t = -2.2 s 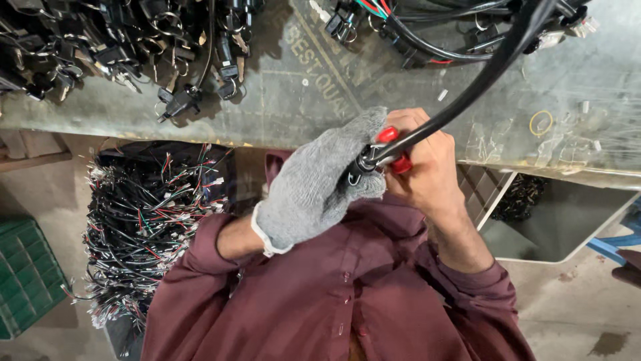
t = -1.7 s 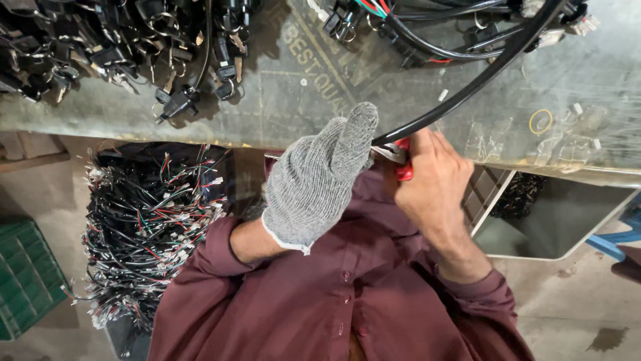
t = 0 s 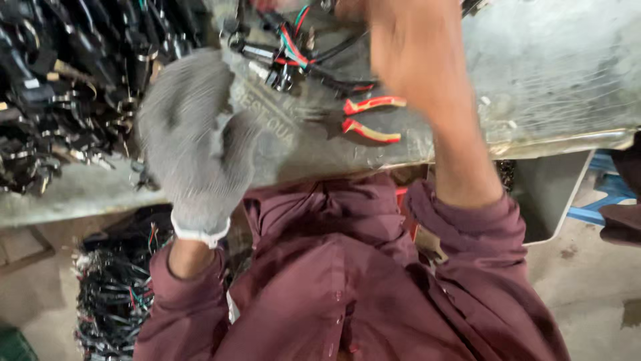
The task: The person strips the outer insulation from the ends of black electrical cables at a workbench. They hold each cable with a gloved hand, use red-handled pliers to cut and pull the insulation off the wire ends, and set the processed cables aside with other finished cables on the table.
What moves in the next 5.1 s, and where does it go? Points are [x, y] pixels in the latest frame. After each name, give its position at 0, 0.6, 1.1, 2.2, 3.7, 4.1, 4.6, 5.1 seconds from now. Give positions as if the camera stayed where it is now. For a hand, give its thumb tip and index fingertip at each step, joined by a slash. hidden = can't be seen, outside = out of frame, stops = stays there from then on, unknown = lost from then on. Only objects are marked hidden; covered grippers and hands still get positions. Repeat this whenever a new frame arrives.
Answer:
black cable with key switch: hidden [301, 182] [271, 189] [334, 138] [353, 49] [374, 46] [336, 98] [367, 11]
left hand: [259, 108]/[217, 63] [284, 178]/[288, 158] [196, 189]/[214, 168] [319, 197]/[337, 201] [380, 173]/[360, 110] [383, 176]/[386, 126] [372, 184]/[378, 162] [370, 127]/[374, 103]
right hand: [355, 24]/[363, 26] [344, 168]/[325, 175] [280, 202]/[282, 185] [420, 107]/[396, 98] [389, 135]/[371, 120] [398, 142]/[377, 127] [394, 156]/[361, 138] [394, 110]/[376, 113]

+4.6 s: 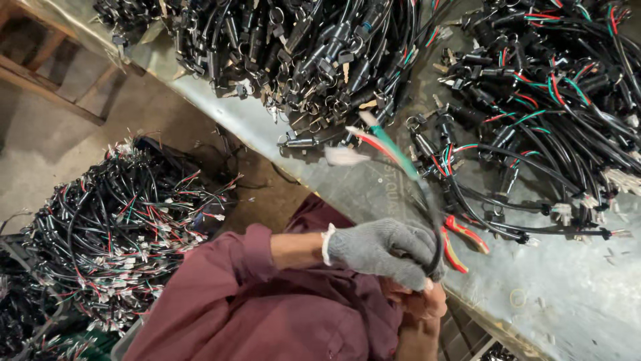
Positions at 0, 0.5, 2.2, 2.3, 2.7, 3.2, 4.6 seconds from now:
red-handled pliers: [453, 236] [453, 236] [453, 236] [453, 236] [444, 229] [448, 229] [413, 241]
black cable with key switch: [429, 206] [494, 176] [491, 184] [492, 189] [484, 175] [503, 185] [480, 217]
left hand: [414, 283]/[429, 272] [440, 244]/[451, 232] [432, 248]/[439, 235] [428, 241]/[435, 229] [414, 222]/[420, 209] [419, 226]/[423, 208] [391, 252]/[410, 203]
right hand: [430, 282]/[413, 248] [455, 250]/[437, 242] unknown

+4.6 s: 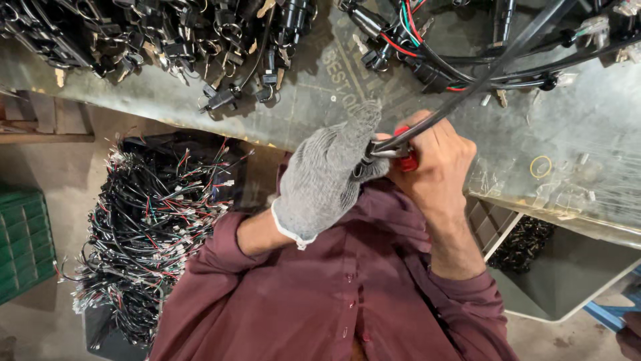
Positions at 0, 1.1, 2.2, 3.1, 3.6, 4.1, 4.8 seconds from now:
red-handled pliers: [401, 150] [395, 151] [417, 115] stops
black cable with key switch: [466, 95] [454, 112] hidden hidden hidden hidden hidden
black cable with key switch: hidden hidden [500, 86] [417, 85] [433, 84] [451, 83] [366, 69]
left hand: [377, 175]/[376, 115] [369, 177]/[375, 134] [443, 177]/[456, 144] [394, 78]/[412, 56] [498, 203]/[525, 168] [430, 126]/[453, 116] [418, 158]/[418, 82]
right hand: [383, 141]/[402, 137] [371, 145]/[391, 133] [524, 97]/[487, 97] [423, 127]/[421, 118] outside/[605, 100] [515, 106]/[499, 96] [442, 144]/[442, 109]

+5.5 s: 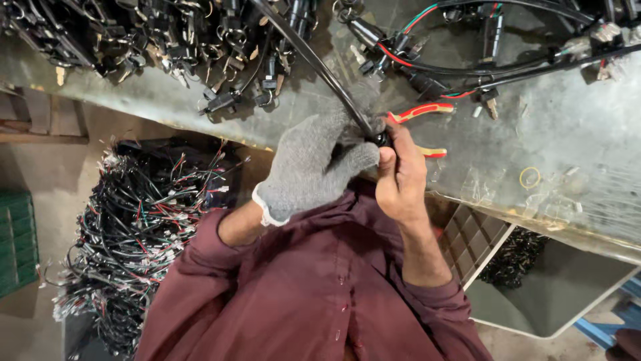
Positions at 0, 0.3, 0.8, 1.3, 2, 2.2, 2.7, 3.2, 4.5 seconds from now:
red-handled pliers: [413, 122] [413, 122] [413, 122] [413, 122] [413, 122] [413, 122] [433, 155] [391, 152] [396, 174]
black cable with key switch: [320, 68] [300, 82] [358, 69] [310, 84] [379, 70] [367, 53] [463, 76] [438, 106] [447, 109]
left hand: [369, 159]/[364, 125] [372, 154]/[373, 122] [371, 157]/[370, 108] [365, 180]/[379, 152] [367, 149]/[380, 112] [345, 135]/[354, 102] [367, 159]/[383, 128] [349, 169]/[369, 148] [364, 219]/[377, 150]
right hand: [385, 147]/[387, 119] [375, 156]/[381, 129] [389, 154]/[388, 126] [372, 163]/[359, 136] [385, 167]/[405, 130] [368, 161]/[410, 112] [414, 145]/[414, 134] [371, 145]/[390, 138] [376, 156]/[382, 152]

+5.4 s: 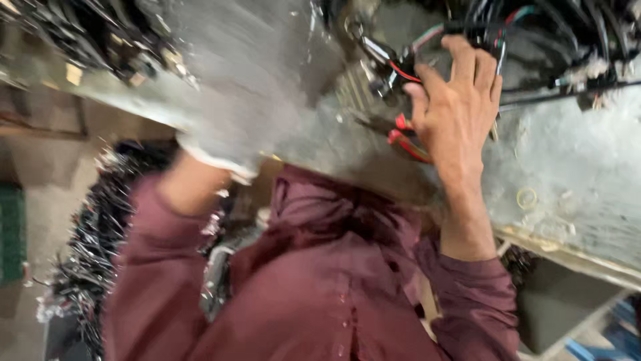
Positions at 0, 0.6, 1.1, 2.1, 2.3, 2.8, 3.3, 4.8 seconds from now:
black cable with key switch: [451, 82] [443, 92] [444, 133] [446, 199] [389, 167] [484, 270] [394, 84] [313, 76]
right hand: [413, 97]/[423, 76] [486, 128]/[597, 123] [137, 169]/[161, 117] [463, 197]/[447, 193] [417, 178]/[412, 172] outside/[602, 287] [415, 167]/[411, 157] [365, 168]/[365, 145]

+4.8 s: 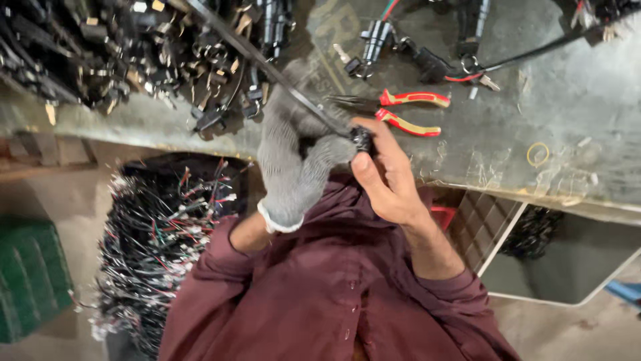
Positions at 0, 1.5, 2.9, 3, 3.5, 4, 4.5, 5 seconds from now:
red-handled pliers: [389, 109] [389, 109] [389, 148] [389, 153] [399, 165] [387, 169] [405, 164] [400, 114]
black cable with key switch: [275, 75] [330, 55] [433, 90] [431, 84] [446, 96] [429, 101] [472, 129] hidden
left hand: [349, 141]/[307, 89] [339, 125]/[341, 102] [365, 196]/[370, 126] [374, 189]/[363, 109] [368, 178]/[371, 130] [368, 176]/[369, 127] [370, 192]/[374, 143] [297, 64]/outside
right hand: [360, 153]/[357, 129] [367, 143]/[410, 94] [380, 152]/[384, 133] [383, 157]/[384, 138] [388, 160]/[405, 152] [374, 171]/[391, 151] [378, 154]/[394, 144] [441, 87]/[456, 58]

